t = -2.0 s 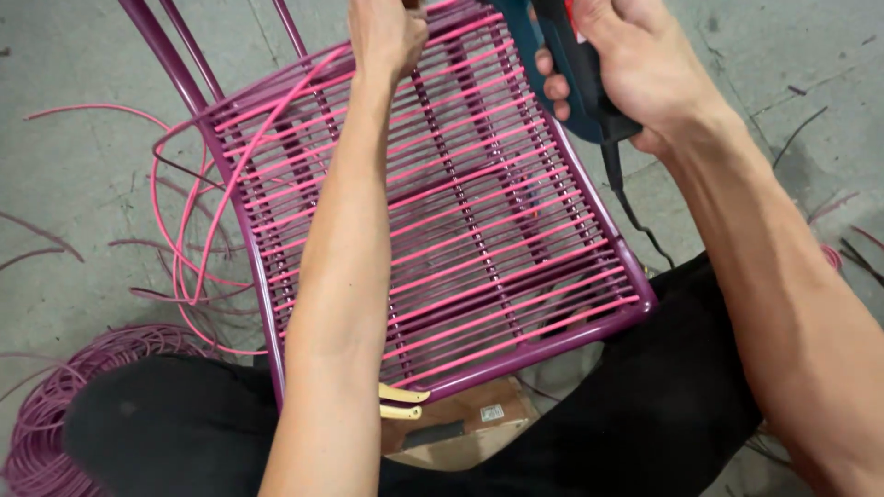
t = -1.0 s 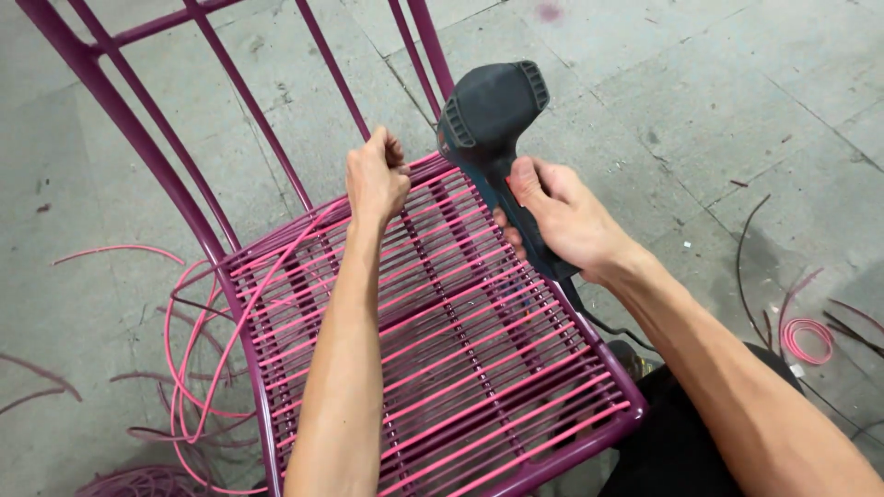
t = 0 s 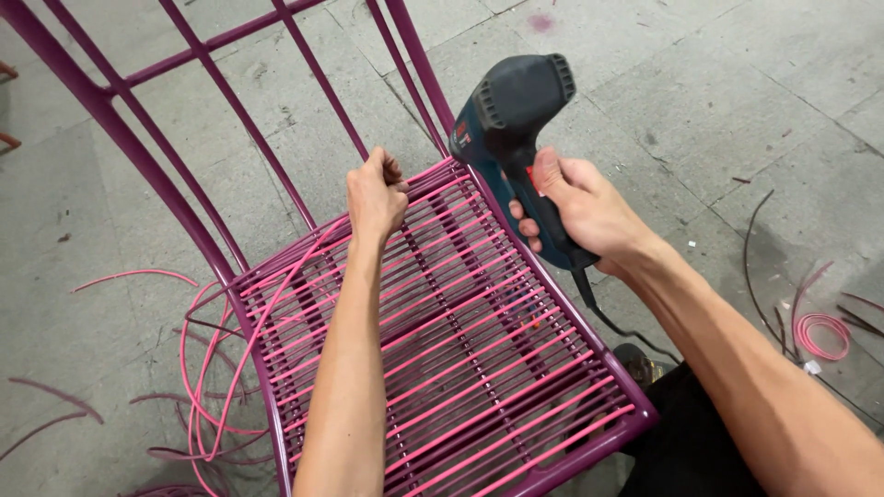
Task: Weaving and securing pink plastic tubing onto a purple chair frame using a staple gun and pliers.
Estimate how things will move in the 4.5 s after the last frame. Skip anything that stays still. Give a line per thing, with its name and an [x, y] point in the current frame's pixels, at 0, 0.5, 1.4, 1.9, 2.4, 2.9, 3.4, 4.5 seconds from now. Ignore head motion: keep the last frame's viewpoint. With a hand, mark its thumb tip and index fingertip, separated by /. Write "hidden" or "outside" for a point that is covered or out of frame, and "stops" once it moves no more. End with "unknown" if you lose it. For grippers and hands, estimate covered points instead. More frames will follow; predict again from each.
dark teal heat gun: [514, 152] [559, 145] [551, 263] stops
pink plastic tubing strand: [315, 244] [322, 246] [320, 239] [318, 242] [323, 233] [329, 228] [329, 234] [329, 244]
left hand: [397, 182]/[392, 171] [401, 185]/[395, 176] [394, 202]/[419, 176] [405, 197]/[414, 179] [418, 182]/[424, 173] [417, 189]/[426, 179] stops
right hand: [543, 148]/[515, 193] [568, 176]/[545, 170] [546, 236]/[544, 228] [456, 167]/[441, 156] [452, 176]/[439, 158] [460, 179]/[445, 165] [455, 181]/[444, 164] [464, 187]/[445, 170]

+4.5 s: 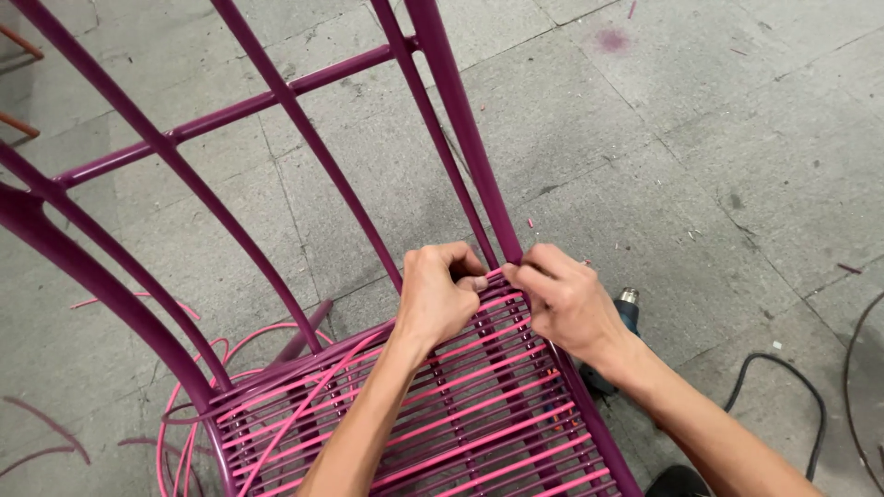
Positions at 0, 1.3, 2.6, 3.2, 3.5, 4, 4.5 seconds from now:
pink plastic tubing strand: [348, 356] [341, 342] [332, 344] [335, 339] stops
left hand: [472, 278]/[479, 273] [458, 281]/[478, 268] [450, 280]/[468, 270] [450, 272]/[464, 266] [453, 273]/[465, 263] [457, 276]/[467, 266] [462, 277]/[467, 265]
right hand: [527, 286]/[506, 266] [529, 298]/[501, 266] [719, 481]/[732, 453] [580, 348]/[580, 315] [568, 340]/[581, 319] [561, 344]/[578, 333] [558, 341]/[581, 334]

